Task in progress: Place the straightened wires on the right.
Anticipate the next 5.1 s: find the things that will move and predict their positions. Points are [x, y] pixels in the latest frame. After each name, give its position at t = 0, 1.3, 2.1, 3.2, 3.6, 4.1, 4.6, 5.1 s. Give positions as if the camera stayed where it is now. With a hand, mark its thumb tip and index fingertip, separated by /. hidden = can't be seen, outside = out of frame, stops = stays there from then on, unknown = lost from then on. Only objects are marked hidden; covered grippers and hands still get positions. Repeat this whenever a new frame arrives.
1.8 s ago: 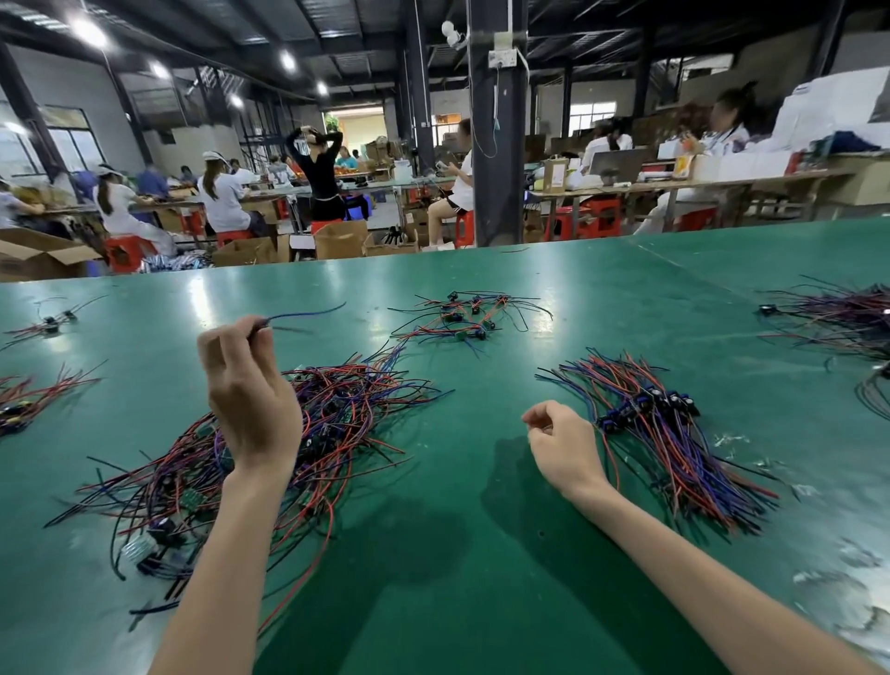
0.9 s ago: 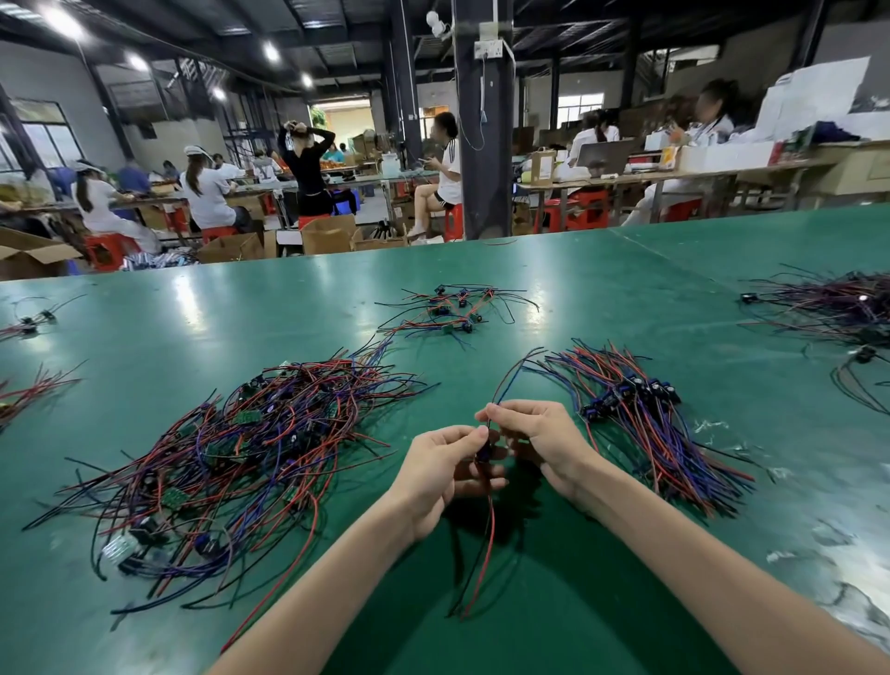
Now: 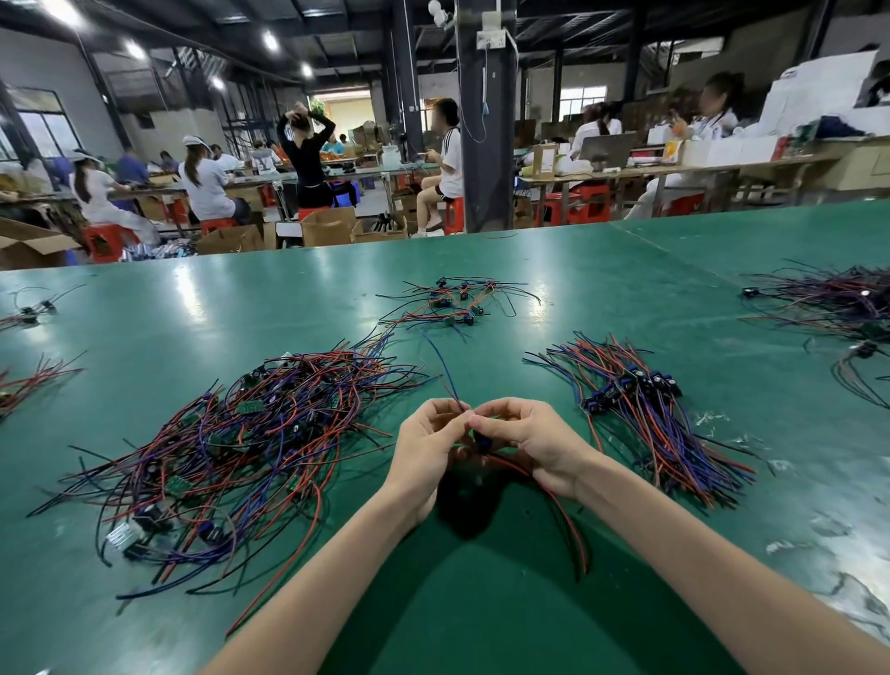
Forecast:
small circuit module with red, blue and black wires: [481, 441] [485, 464] [484, 460] [471, 472] [479, 471] [468, 484] [493, 436] [505, 427]
left hand: [475, 415]/[469, 411] [452, 402]/[446, 407] [384, 359]/[384, 367] [410, 376]/[408, 388] [404, 375]/[402, 389] [395, 385]/[390, 393] [460, 409]/[462, 415] [509, 444]/[504, 443]
right hand: [468, 424]/[471, 421] [460, 449]/[465, 471] [461, 435]/[464, 460] [446, 453]/[451, 476] [449, 453]/[461, 476] [437, 464]/[446, 486] [472, 407]/[472, 428] [479, 389]/[487, 396]

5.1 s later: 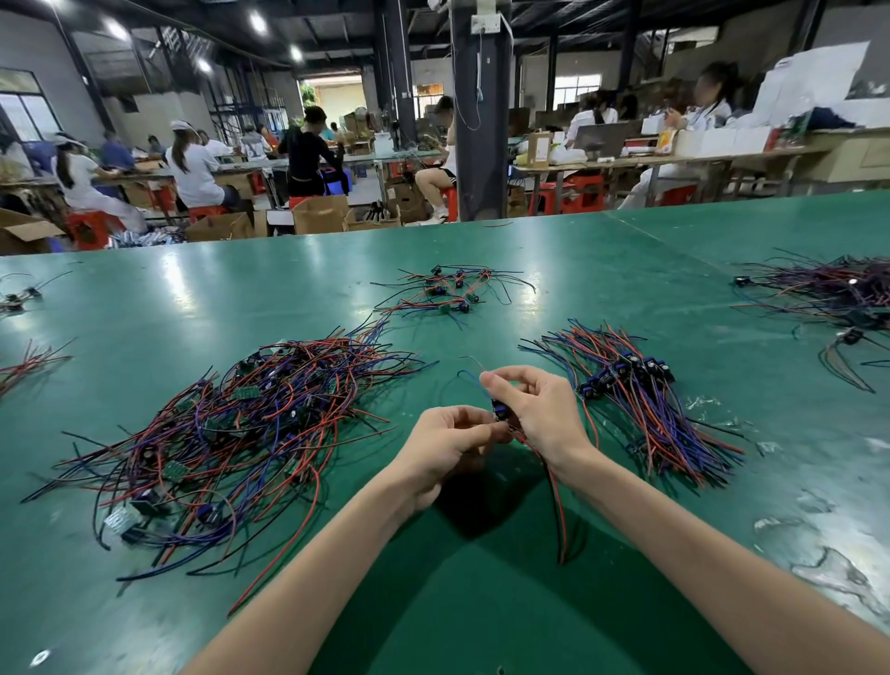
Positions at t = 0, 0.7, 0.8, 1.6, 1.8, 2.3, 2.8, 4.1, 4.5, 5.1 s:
small circuit module with red, blue and black wires: [502, 411] [467, 385] [466, 385] [436, 373] [423, 376] [416, 378] [465, 382] [464, 377] [584, 297] hidden
left hand: [506, 427]/[501, 427] [471, 397]/[476, 400] [471, 396]/[480, 402] [442, 383]/[451, 386] [428, 385]/[434, 387] [425, 387]/[431, 390] [472, 391]/[482, 400] [472, 392]/[483, 389] [462, 387]/[475, 380] [477, 404]/[489, 393]
right hand: [477, 374]/[484, 381] [463, 414]/[469, 417] [461, 414]/[466, 417] [454, 436]/[451, 437] [448, 451]/[443, 452] [450, 482]/[438, 473] [461, 413]/[453, 430] [462, 408]/[474, 422] [575, 322]/[573, 335] [575, 354]/[571, 347]

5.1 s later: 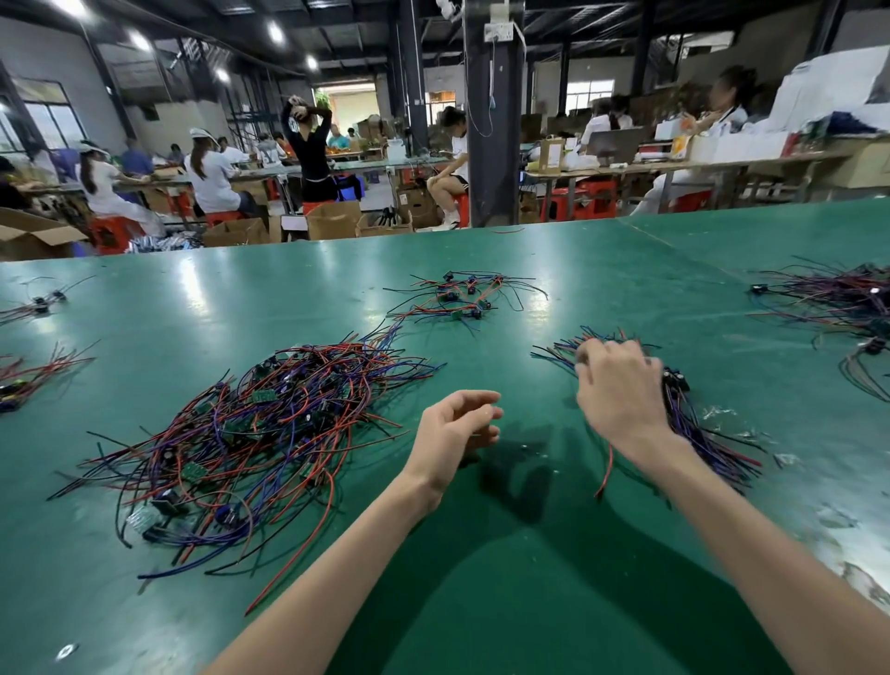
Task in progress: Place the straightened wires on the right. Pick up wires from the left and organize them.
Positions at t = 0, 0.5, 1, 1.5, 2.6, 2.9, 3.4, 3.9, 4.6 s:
small circuit module with red, blue and black wires: hidden hidden hidden hidden [298, 363] [280, 344] [257, 308] [427, 385] [475, 423]
left hand: [489, 411]/[502, 400] [396, 359]/[398, 344] [309, 373]/[318, 347] [335, 388]/[334, 365] [308, 353]/[305, 351] [280, 332]/[281, 323] [256, 296]/[255, 289] [421, 358]/[424, 364] [471, 396]/[469, 403]
right hand: [589, 362]/[584, 355] [529, 401]/[515, 391] [519, 408]/[508, 400] [516, 409]/[502, 404] [515, 413]/[500, 411] [514, 412]/[499, 412] [511, 412]/[497, 413] [511, 409]/[499, 409] [473, 442]/[465, 420]

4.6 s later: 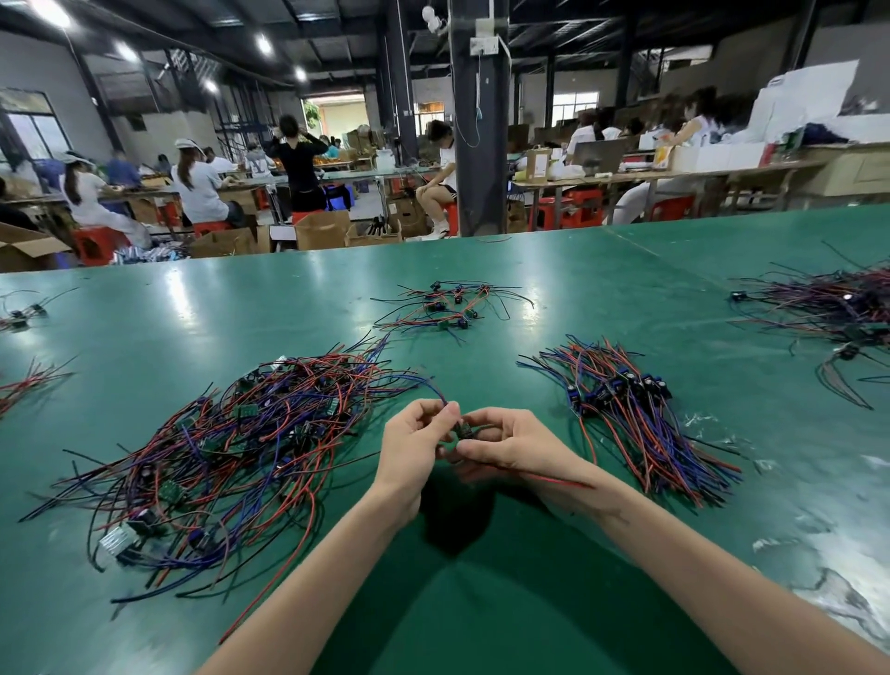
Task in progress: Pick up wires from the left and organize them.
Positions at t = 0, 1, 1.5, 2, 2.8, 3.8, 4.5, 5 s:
small circuit module with red, blue and black wires: [460, 433] [470, 454] [476, 464] [473, 469] [472, 472] [469, 474] [467, 474] [494, 446]
left hand: [456, 406]/[454, 413] [465, 413]/[464, 416] [446, 401]/[438, 411] [416, 378]/[406, 390] [400, 379]/[407, 383] [402, 376]/[403, 382] [393, 380]/[402, 382] [456, 393]/[435, 410]
right hand: [459, 452]/[450, 430] [454, 439]/[460, 451] [458, 451]/[457, 476] [453, 454]/[454, 479] [451, 460]/[452, 482] [450, 463]/[451, 484] [448, 463]/[449, 486] [476, 416]/[470, 443]

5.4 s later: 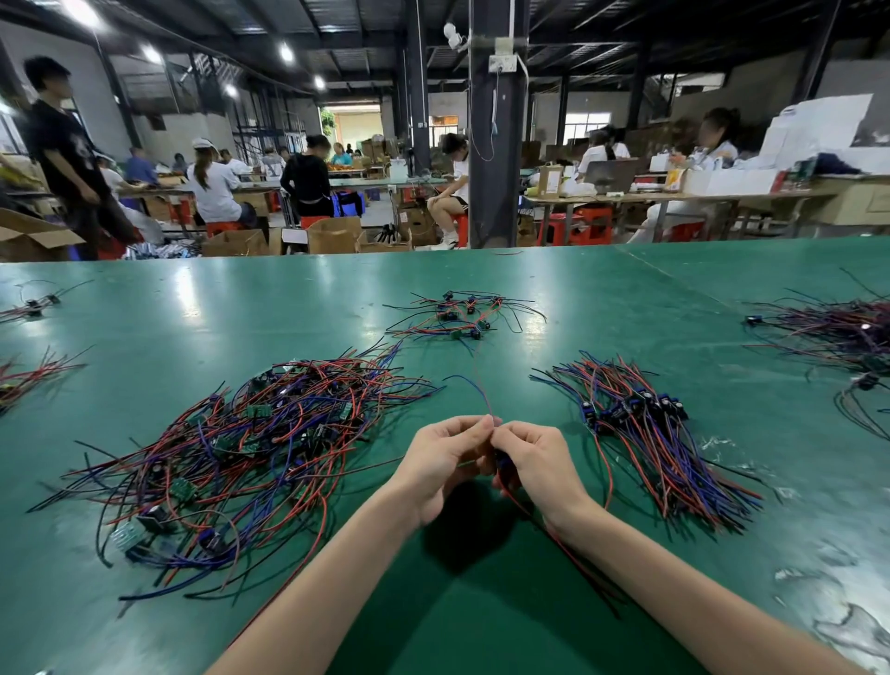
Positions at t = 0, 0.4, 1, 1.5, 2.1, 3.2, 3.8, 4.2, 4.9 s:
small circuit module with red, blue and black wires: [501, 457] [489, 478] [478, 494] [478, 496] [475, 496] [477, 495] [482, 467] [519, 447] [470, 416]
left hand: [493, 425]/[502, 430] [460, 411]/[467, 424] [419, 392]/[429, 401] [421, 390]/[418, 402] [422, 387]/[406, 405] [409, 391]/[420, 393] [411, 372]/[422, 383] [514, 446]/[519, 453] [477, 415]/[488, 420]
right hand: [489, 434]/[484, 460] [472, 465]/[472, 483] [462, 478]/[461, 500] [461, 480]/[460, 502] [461, 484]/[460, 505] [460, 479]/[459, 501] [460, 444]/[454, 465] [491, 412]/[481, 426] [475, 445]/[471, 453]

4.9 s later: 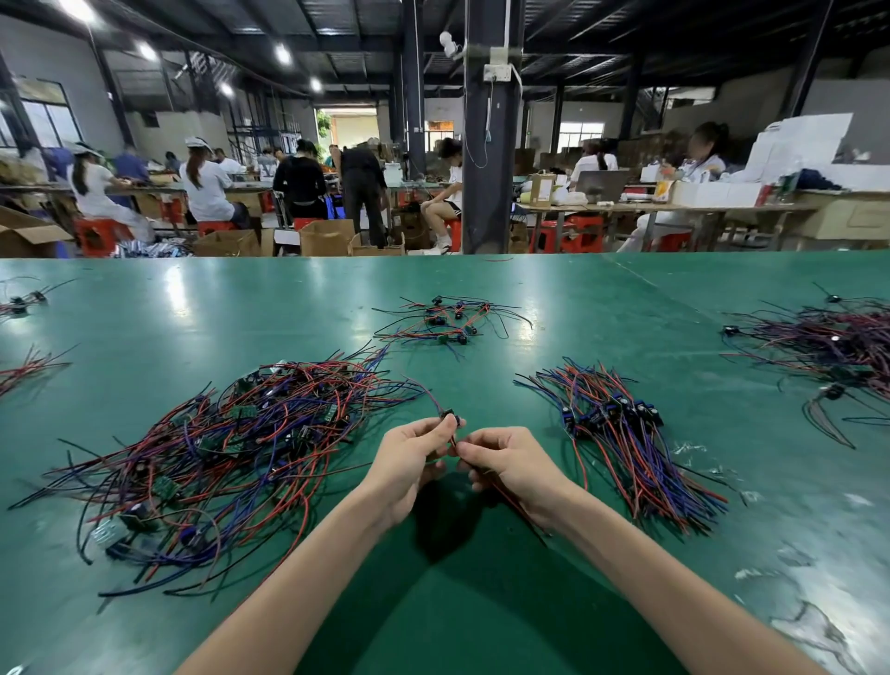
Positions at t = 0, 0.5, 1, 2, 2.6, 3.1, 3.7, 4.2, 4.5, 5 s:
small circuit module with red, blue and black wires: [451, 419] [448, 415] [436, 404] [393, 399] [444, 405] [427, 398] [389, 391] [451, 410] [536, 343] hidden
left hand: [457, 418]/[468, 423] [461, 430]/[461, 434] [454, 415]/[461, 423] [408, 402]/[410, 413] [462, 416]/[463, 434] [443, 407]/[440, 420] [404, 395]/[405, 406] [470, 420]/[468, 438] [461, 418]/[475, 434] [462, 427]/[475, 439]
right hand: [454, 448]/[450, 455] [450, 454]/[447, 455] [446, 448]/[447, 454] [435, 488]/[416, 480] [454, 428]/[439, 465] [441, 457]/[438, 470] [437, 474]/[424, 490] [448, 440]/[445, 458] [529, 374]/[521, 391] [618, 402]/[634, 420]

